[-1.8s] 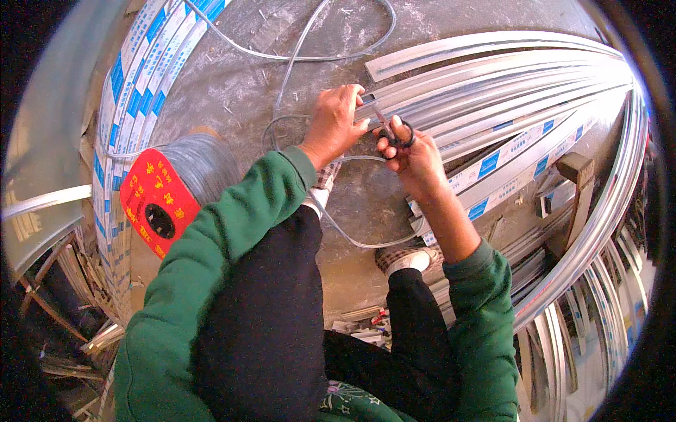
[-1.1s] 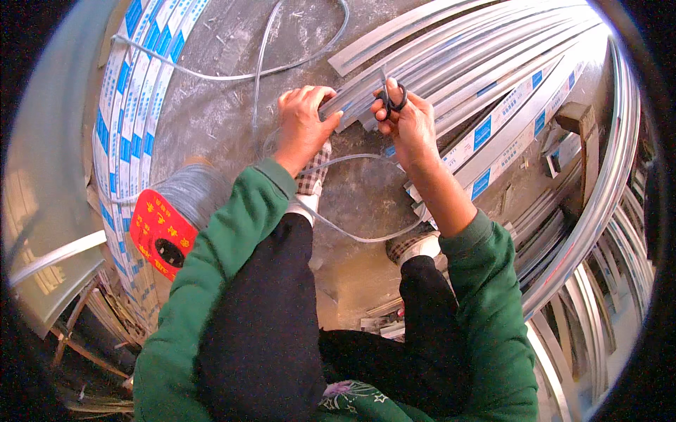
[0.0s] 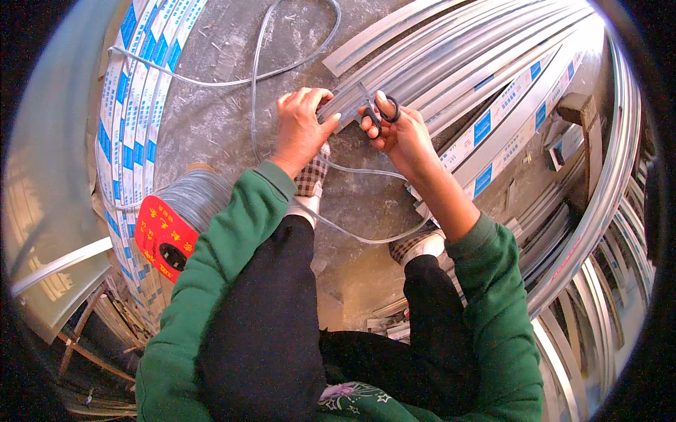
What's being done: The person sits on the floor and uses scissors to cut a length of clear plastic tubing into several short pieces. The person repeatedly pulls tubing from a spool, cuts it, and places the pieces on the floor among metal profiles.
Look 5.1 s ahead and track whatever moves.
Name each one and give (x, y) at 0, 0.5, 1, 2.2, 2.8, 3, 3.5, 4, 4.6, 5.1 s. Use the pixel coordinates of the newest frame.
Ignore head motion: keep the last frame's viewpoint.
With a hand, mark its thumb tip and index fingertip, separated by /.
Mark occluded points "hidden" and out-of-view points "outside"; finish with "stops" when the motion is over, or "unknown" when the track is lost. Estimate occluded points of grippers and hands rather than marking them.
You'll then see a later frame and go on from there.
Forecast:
black-handled scissors: (376, 110) (382, 107) (417, 94) (376, 110) (374, 111) (385, 104) (445, 54) (442, 60) (399, 88) (416, 76)
long aluminium profile: (441, 44) (440, 42) (440, 39) (438, 44) (437, 45) (436, 43) (448, 31) stops
right hand: (380, 94)/(363, 111) (386, 91)/(372, 105) (425, 78)/(403, 88) (386, 97)/(364, 115) (379, 96)/(362, 113) (389, 87)/(371, 103) (451, 41)/(437, 51) (454, 50)/(431, 59) (411, 76)/(388, 90) (422, 63)/(404, 73)

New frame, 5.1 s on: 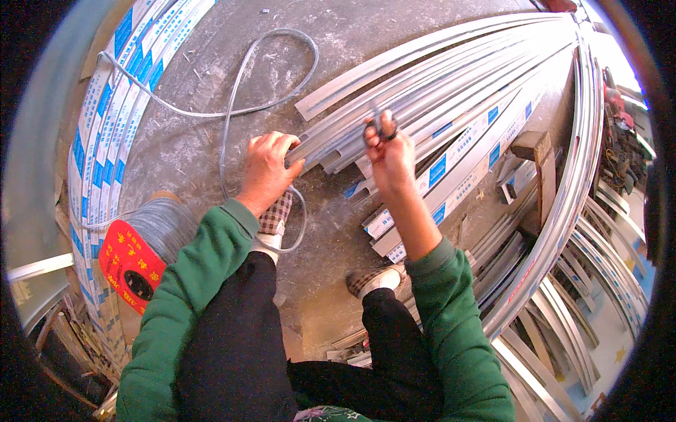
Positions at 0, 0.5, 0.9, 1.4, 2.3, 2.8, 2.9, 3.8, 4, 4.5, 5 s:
black-handled scissors: (380, 124) (412, 99) (367, 139) (406, 110) (355, 147) (441, 81) (448, 73) (353, 150) (348, 148) (344, 149) (343, 145)
clear grey plastic tubing: (229, 113) (207, 109) (207, 108) (207, 109) (208, 117) (229, 118) (210, 135) (210, 142) stops
long aluminium profile: (414, 84) (410, 84) (411, 87) (410, 87) (409, 88) (407, 88) (408, 89) (409, 87) (407, 87) (441, 77) (445, 72)
right hand: (388, 113)/(370, 120) (424, 87)/(400, 92) (379, 127)/(356, 140) (414, 95)/(397, 102) (363, 134)/(344, 147) (447, 69)/(434, 72) (455, 60)/(444, 67) (361, 137)/(342, 153) (355, 138)/(340, 153) (348, 133)/(334, 149) (342, 130)/(334, 149)

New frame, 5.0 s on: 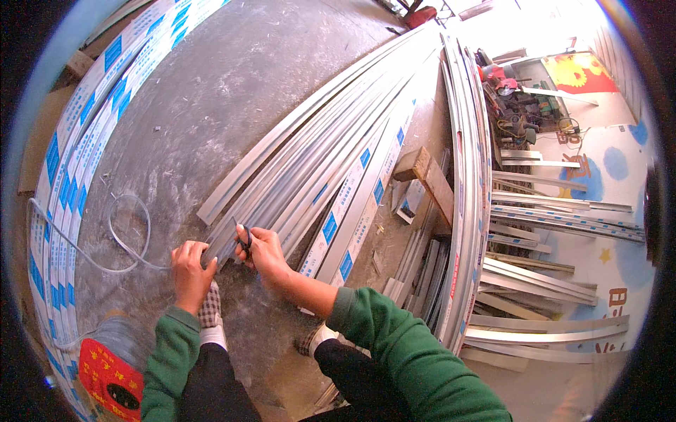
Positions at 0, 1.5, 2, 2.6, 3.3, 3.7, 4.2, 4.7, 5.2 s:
black-handled scissors: (243, 237) (283, 207) (300, 172) (300, 174) (361, 105) (339, 136) (326, 156) (324, 157) (372, 127)
clear grey plastic tubing: (140, 260) (134, 264) (137, 264) (137, 264) (159, 284) stops
long aluminium profile: (308, 145) (275, 169) (286, 174) (285, 174) (295, 166) (282, 174) (285, 179) (292, 175) (292, 175)
left hand: (212, 262)/(205, 249) (210, 264)/(201, 251) (215, 275)/(206, 261) (216, 277)/(206, 263) (221, 288)/(211, 271) (219, 286)/(209, 270) (218, 284)/(209, 270) (219, 285)/(209, 268) (218, 295)/(208, 280)
right hand: (238, 225)/(237, 242) (285, 201)/(278, 212) (303, 160)/(297, 173) (301, 162)/(299, 175) (356, 94)/(356, 103) (342, 124)/(338, 134) (330, 144)/(327, 155) (325, 145)/(324, 155) (374, 119)/(371, 124)

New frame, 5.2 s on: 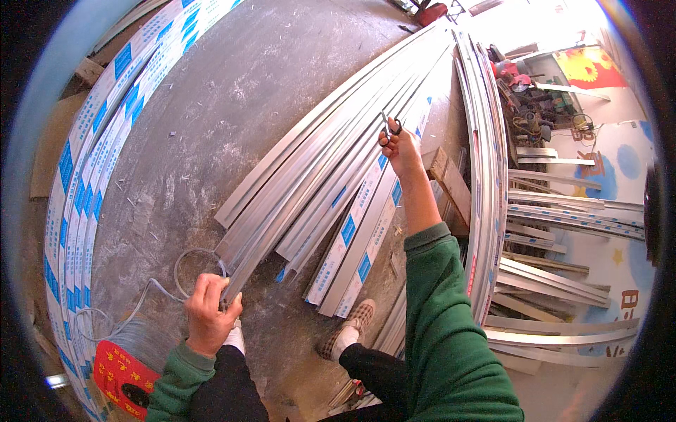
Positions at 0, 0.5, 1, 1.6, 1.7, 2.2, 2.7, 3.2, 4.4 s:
black-handled scissors: (389, 129) (374, 122) (370, 118) (378, 103) (381, 100) (387, 88) (383, 87) (303, 206) (252, 250)
clear grey plastic tubing: (180, 290) (180, 287) (179, 287) (187, 282) (190, 280) (209, 270) (179, 280) (171, 261) (156, 267)
long aluminium profile: (311, 179) (310, 182) (308, 181) (316, 175) (317, 176) (316, 170) (308, 167) (308, 147) (288, 164)
left hand: (236, 298)/(227, 284) (234, 296)/(224, 282) (234, 298)/(223, 283) (235, 304)/(223, 289) (233, 306)/(222, 289) (226, 305)/(215, 287) (224, 298)/(214, 281) (243, 240)/(234, 229) (224, 254)/(220, 255)
right hand: (391, 120)/(387, 126) (375, 111)/(372, 119) (372, 108)/(369, 118) (378, 95)/(376, 103) (381, 92)/(378, 100) (392, 85)/(384, 80) (383, 73)/(374, 84) (302, 210)/(297, 214) (238, 256)/(255, 258)

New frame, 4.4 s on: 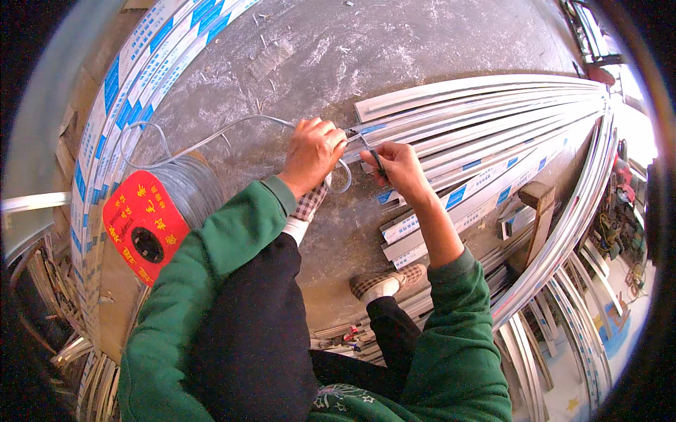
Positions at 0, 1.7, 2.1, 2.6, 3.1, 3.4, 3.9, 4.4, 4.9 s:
black-handled scissors: (375, 157) outside outside (566, 395) (563, 391) (543, 408) outside outside (554, 417)
clear grey plastic tubing: (259, 117) outside outside (287, 408) hidden outside outside outside outside
left hand: (346, 144)/(340, 142) outside/(237, 411) outside/(269, 416) (113, 308)/(115, 303) unknown
right hand: (358, 154)/(372, 167) outside outside (579, 406)/(589, 391) (574, 400)/(585, 383) (554, 421)/(568, 401) outside unknown

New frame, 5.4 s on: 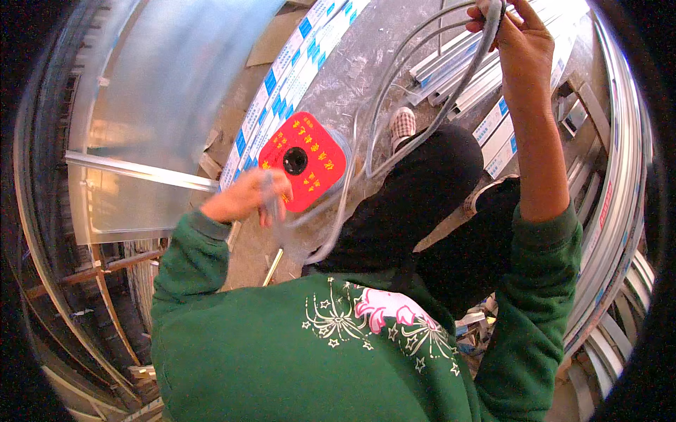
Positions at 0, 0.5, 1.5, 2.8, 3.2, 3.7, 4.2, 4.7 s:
black-handled scissors: (496, 19) (492, 16) (465, 34) hidden hidden hidden hidden hidden
clear grey plastic tubing: (367, 111) (342, 101) (333, 133) (411, 47) (405, 42) stops
left hand: (285, 185)/(285, 199) (204, 259)/(199, 262) outside (518, 129)/(522, 118) (519, 128)/(535, 119) (520, 147)/(542, 134) (514, 118)/(534, 103) (516, 139)/(538, 128)
right hand: outside outside (461, 26)/(447, 6) (436, 65)/(441, 69) (429, 67)/(432, 73) (429, 70)/(429, 73) (435, 72)/(436, 70) (432, 73)/(436, 76)

